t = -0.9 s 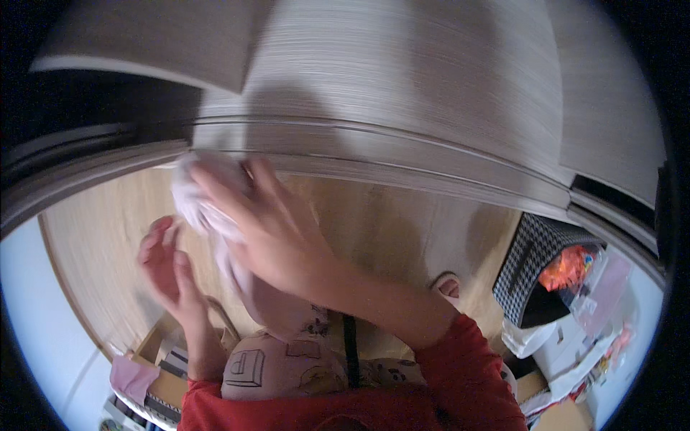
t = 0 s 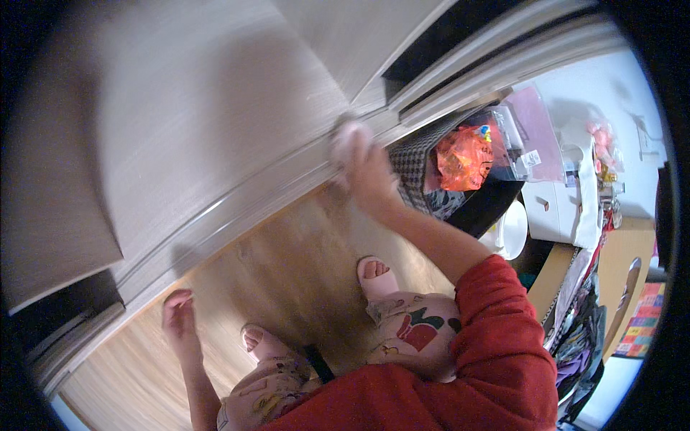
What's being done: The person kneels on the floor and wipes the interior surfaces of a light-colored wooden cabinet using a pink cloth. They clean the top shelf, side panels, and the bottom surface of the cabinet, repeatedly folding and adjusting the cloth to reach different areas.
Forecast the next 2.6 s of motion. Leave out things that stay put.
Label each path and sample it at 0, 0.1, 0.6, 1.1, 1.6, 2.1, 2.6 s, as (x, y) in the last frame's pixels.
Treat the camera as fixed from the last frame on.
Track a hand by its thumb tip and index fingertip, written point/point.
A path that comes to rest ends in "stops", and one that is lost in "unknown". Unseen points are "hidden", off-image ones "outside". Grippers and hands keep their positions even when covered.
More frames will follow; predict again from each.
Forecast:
pink cloth: (349, 145) (310, 179) (321, 247) (371, 251) (407, 284) (423, 292) (502, 289)
left hand: (188, 305)/(187, 298) (209, 293)/(208, 283) (153, 172)/(129, 163) (287, 94)/(272, 70) (310, 112)/(304, 87) (282, 113)/(278, 90) (268, 148)/(270, 142)
right hand: (354, 168)/(366, 136) (336, 184)/(338, 147) (344, 241)/(329, 201) (386, 266)/(373, 212) (422, 296)/(416, 248) (446, 295)/(428, 256) (518, 273)/(510, 261)

